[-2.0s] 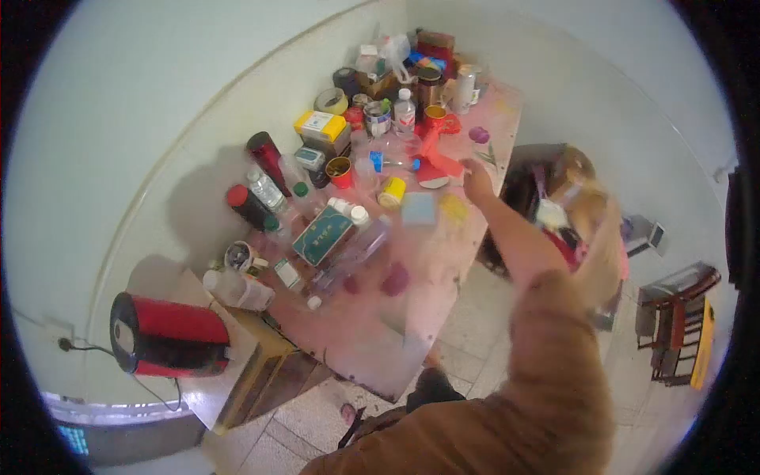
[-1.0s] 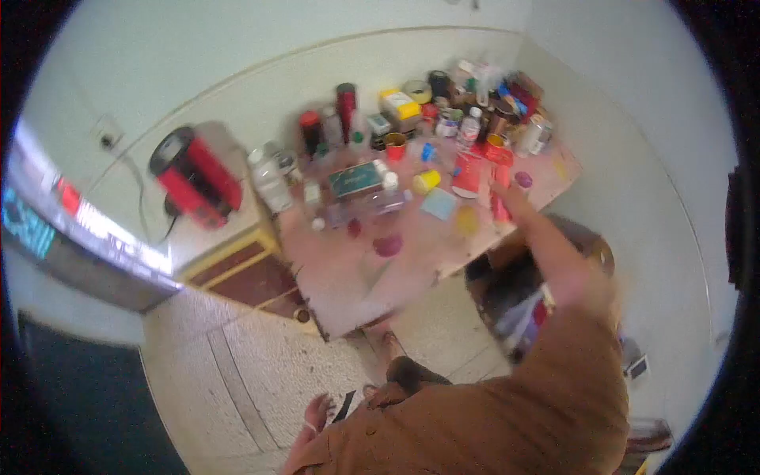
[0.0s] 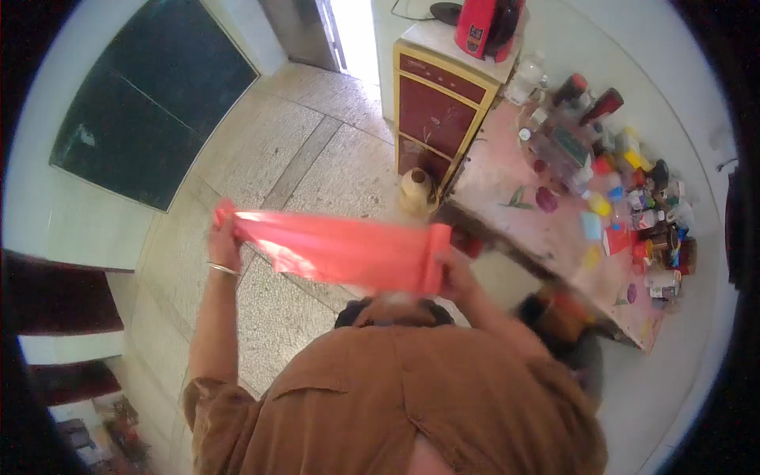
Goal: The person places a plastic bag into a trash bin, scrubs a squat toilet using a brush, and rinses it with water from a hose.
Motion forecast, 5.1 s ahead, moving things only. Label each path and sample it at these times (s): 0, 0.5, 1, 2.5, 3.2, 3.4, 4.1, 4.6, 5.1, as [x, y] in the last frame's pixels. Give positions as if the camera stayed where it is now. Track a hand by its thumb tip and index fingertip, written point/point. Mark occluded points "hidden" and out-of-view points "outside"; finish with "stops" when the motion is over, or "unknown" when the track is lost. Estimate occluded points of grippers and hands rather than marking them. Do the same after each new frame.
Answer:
roll of red plastic bags: [437, 259] [428, 274] [492, 288] hidden hidden hidden hidden hidden hidden
red plastic trash bag: [327, 247] [400, 296] [385, 323] [232, 80] [274, 22] [289, 17] outside outside outside
left hand: [232, 214]/[230, 204] [398, 314]/[402, 297] [351, 341]/[352, 334] [213, 60]/[211, 61] [283, 27]/[287, 30] [288, 14]/[290, 17] outside outside outside
right hand: [436, 252]/[417, 241] [419, 304]/[410, 268] [491, 313]/[484, 282] [287, 98]/[288, 97] [299, 18]/[298, 24] [301, 10]/[301, 14] outside outside outside

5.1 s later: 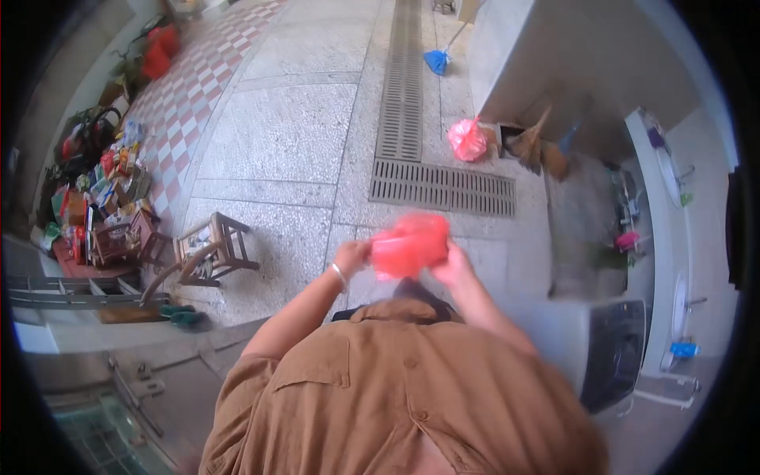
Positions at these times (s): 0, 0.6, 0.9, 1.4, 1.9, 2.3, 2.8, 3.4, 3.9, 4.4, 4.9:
red plastic trash bag: [410, 246] [302, 107] [281, 70] [281, 26] [274, 0] outside outside outside outside outside outside
left hand: [369, 242]/[372, 247] [288, 101]/[290, 100] [271, 68]/[280, 68] [260, 30]/[263, 31] outside outside outside outside outside outside outside
right hand: [444, 230]/[428, 226] [313, 84]/[304, 94] [288, 62]/[286, 62] [293, 18]/[288, 21] [282, 2]/[277, 2] outside outside outside outside outside outside

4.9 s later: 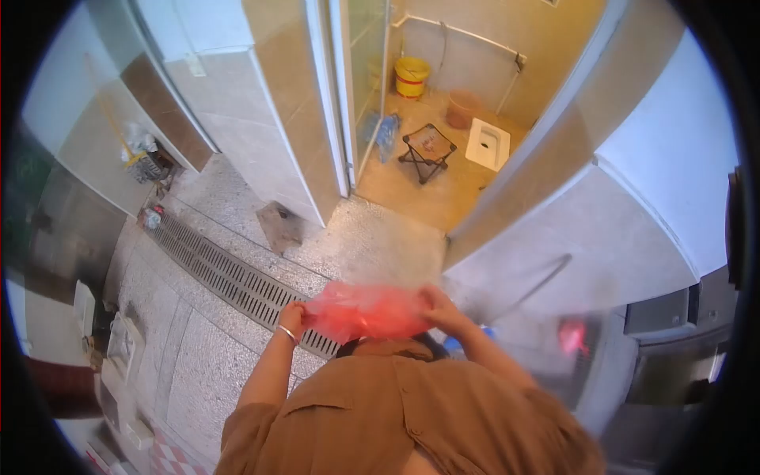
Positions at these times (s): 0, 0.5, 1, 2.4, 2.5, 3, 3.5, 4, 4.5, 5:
red plastic trash bag: [368, 312] [391, 203] [413, 144] [497, 53] [482, 76] [483, 69] [474, 71] [464, 94] [466, 91] [463, 102]
left hand: [304, 309]/[305, 306] [331, 202]/[328, 196] [359, 135]/[359, 133] [466, 47]/[466, 46] [457, 67]/[456, 69] [463, 59]/[463, 60] [454, 65]/[454, 67] [444, 86]/[442, 86] [448, 82]/[448, 83] [450, 89]/[451, 92]
right hand: [423, 301]/[418, 300] [445, 193]/[441, 197] [458, 151]/[459, 148] [522, 64]/[523, 62] [512, 91]/[511, 89] [504, 73]/[504, 74] [489, 77]/[492, 78] [477, 103]/[479, 102] [486, 96]/[484, 96] [481, 109]/[480, 110]

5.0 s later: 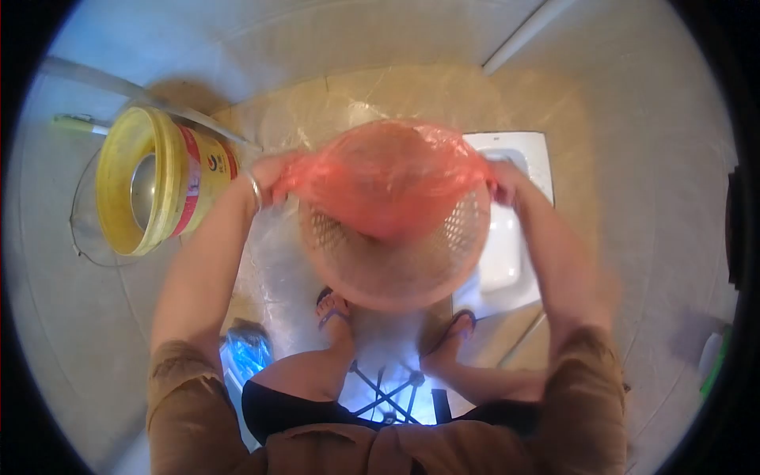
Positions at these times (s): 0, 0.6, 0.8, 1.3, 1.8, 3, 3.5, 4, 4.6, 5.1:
red plastic trash bag: [387, 180] [380, 313] [386, 318] [404, 288] [396, 278] [345, 280] [345, 280] [347, 263] stops
pink mesh trash bin: [393, 220] [379, 312] [386, 307] [402, 289] [393, 280] [347, 282] [346, 282] [348, 263] stops
blue plastic bag: [246, 356] [246, 356] [246, 356] [246, 356] [246, 356] [246, 356] [246, 356] [246, 356] [246, 356] [274, 364]
left hand: [299, 151]/[310, 161] [295, 318]/[289, 296] [312, 342]/[310, 328] [312, 328]/[325, 317] [301, 305]/[310, 302] [280, 309]/[304, 299] [264, 317]/[276, 307] [266, 372]/[263, 362] [285, 389]/[253, 384] [300, 409]/[293, 405]
right hand: [476, 161]/[470, 167] [459, 347]/[455, 337] [455, 352]/[450, 343] [469, 334]/[464, 323] [441, 343]/[431, 331] [401, 323]/[397, 318] [405, 324]/[401, 316] [438, 333]/[436, 314] [559, 312]/[558, 297] [575, 347]/[574, 334]

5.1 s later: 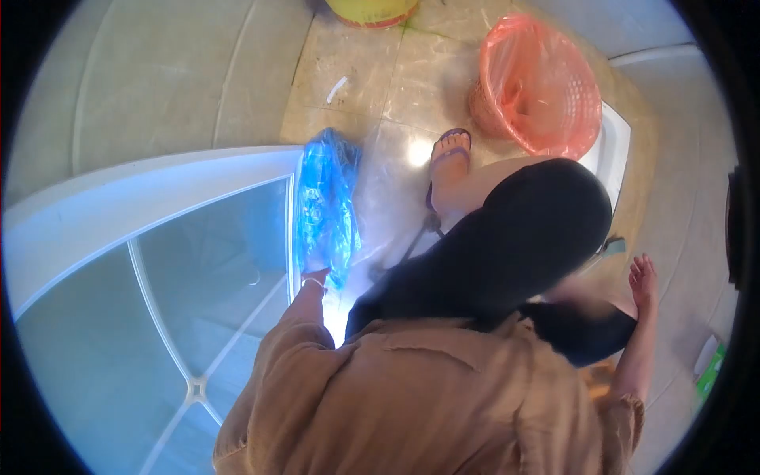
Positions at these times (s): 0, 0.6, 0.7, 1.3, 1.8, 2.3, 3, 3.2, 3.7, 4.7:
red plastic trash bag: [538, 89] [538, 89] [538, 89] [538, 89] [538, 89] [538, 89] [373, 126] [329, 212] [322, 213] [328, 211]
pink mesh trash bin: [533, 93] [533, 93] [533, 93] [533, 93] [533, 93] [533, 93] [373, 128] [334, 212] [326, 217] [327, 211]
blue plastic bag: [328, 208] [353, 326] [368, 338] [356, 330] [350, 325] [329, 317] stops
long-handled teal toilet brush: [603, 252] [603, 252] [603, 252] [603, 252] [589, 266] [603, 251] [566, 118] [443, 118] [374, 60] [496, 103]
left hand: [331, 273]/[320, 269] [254, 290]/[263, 297] [244, 297]/[254, 303] [290, 301]/[282, 288] [287, 325]/[279, 301] [344, 194]/[337, 176] [354, 194]/[352, 181] [310, 264]/[314, 251] [308, 262]/[309, 251] [276, 259]/[257, 247]
right hand: [647, 258]/[642, 254] [626, 256]/[624, 248] [628, 260]/[625, 251] [562, 297]/[562, 296] [551, 286]/[552, 292] [565, 293]/[564, 295] [622, 200]/[620, 178] [524, 148]/[507, 135] [420, 89]/[415, 88] [558, 140]/[545, 124]

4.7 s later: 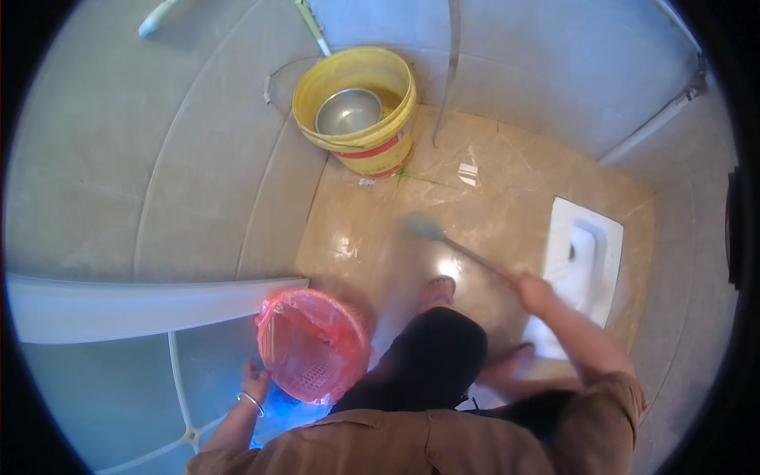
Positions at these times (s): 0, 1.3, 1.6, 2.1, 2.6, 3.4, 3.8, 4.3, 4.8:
long-handled teal toilet brush: [465, 253] [524, 263] [522, 265] [514, 284] [519, 289] [507, 293] [495, 301] [507, 311] [508, 310]
stainless steel bowl: [349, 113] [362, 101] [359, 119] [353, 65] [288, 206] [285, 240] [306, 223] [350, 141] [355, 108]
left hand: [272, 368]/[259, 356] [348, 92]/[348, 88] [339, 120]/[343, 125] [327, 102]/[335, 102] [265, 230]/[271, 235] [264, 254]/[270, 258] [284, 249]/[288, 255] [321, 183]/[329, 185] [327, 138]/[328, 140]
right hand: [516, 283]/[505, 270] [558, 318]/[556, 298] [555, 323]/[553, 305] [551, 335]/[546, 317] [555, 340]/[550, 321] [549, 344]/[543, 324] [543, 344]/[535, 328] [546, 352]/[539, 334] [540, 347]/[540, 343]

